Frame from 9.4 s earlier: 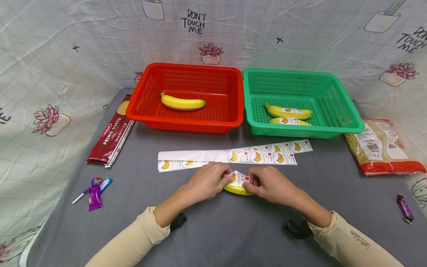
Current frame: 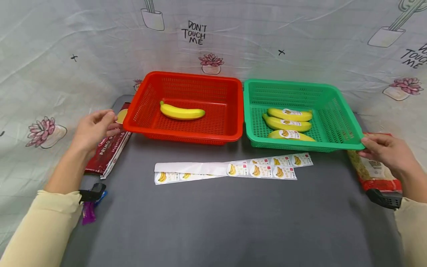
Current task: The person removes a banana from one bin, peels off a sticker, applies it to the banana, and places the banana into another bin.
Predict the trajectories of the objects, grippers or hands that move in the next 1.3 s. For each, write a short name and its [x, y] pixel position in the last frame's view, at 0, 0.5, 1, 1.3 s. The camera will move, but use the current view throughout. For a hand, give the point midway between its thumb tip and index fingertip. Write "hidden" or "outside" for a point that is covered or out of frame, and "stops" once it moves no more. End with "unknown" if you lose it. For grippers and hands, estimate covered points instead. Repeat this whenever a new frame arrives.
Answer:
left hand: [114, 109] [125, 119] stops
right hand: [359, 139] [360, 139] [365, 116] [317, 78]

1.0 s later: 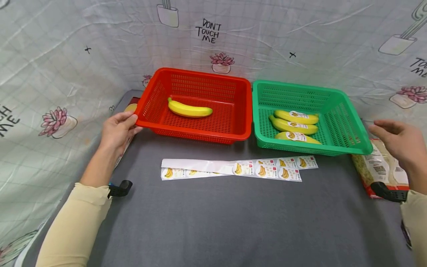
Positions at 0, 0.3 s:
right hand: [373, 121] [329, 81]

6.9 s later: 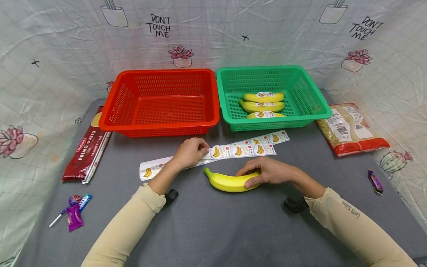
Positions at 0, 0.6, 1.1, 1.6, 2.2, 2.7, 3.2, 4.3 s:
white banana sticker: [222, 151] [222, 151] [223, 152] [224, 152] [224, 152] [226, 153] [231, 152] [227, 153]
left hand: [207, 151] [209, 150] [210, 150] [209, 150] [210, 150] [209, 150] [208, 151] [221, 152]
right hand: [240, 182] [231, 143] [220, 147] [220, 148] [221, 148] [224, 148] [230, 147] [228, 149]

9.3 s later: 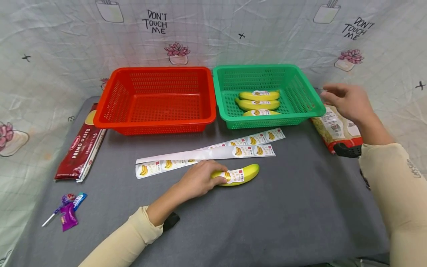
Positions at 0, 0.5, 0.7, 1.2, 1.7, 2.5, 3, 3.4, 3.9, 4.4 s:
yellow banana: [234, 177] [234, 177] [234, 177] [238, 168] [253, 113] [268, 98] [269, 105] stops
white banana sticker: [234, 176] [234, 176] [234, 177] [236, 167] [249, 111] [274, 95] [275, 103] [273, 103] stops
left hand: [226, 177] [226, 177] [226, 177] [228, 168] [241, 113] [265, 95] [267, 102] [264, 102] stops
right hand: [319, 93] [322, 106] stops

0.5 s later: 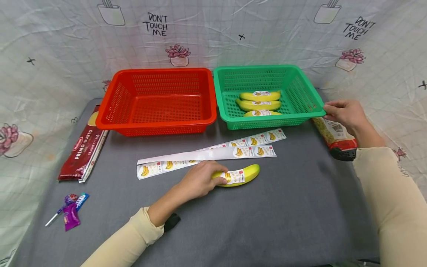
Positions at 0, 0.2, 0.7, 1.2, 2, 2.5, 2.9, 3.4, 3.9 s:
yellow banana: [234, 178] [234, 178] [238, 168] [253, 114] [268, 99] [270, 106] stops
white banana sticker: [234, 177] [234, 177] [236, 168] [249, 112] [274, 95] [275, 104] [273, 104] stops
left hand: [226, 177] [227, 178] [228, 168] [240, 114] [265, 96] [267, 103] [265, 103] stops

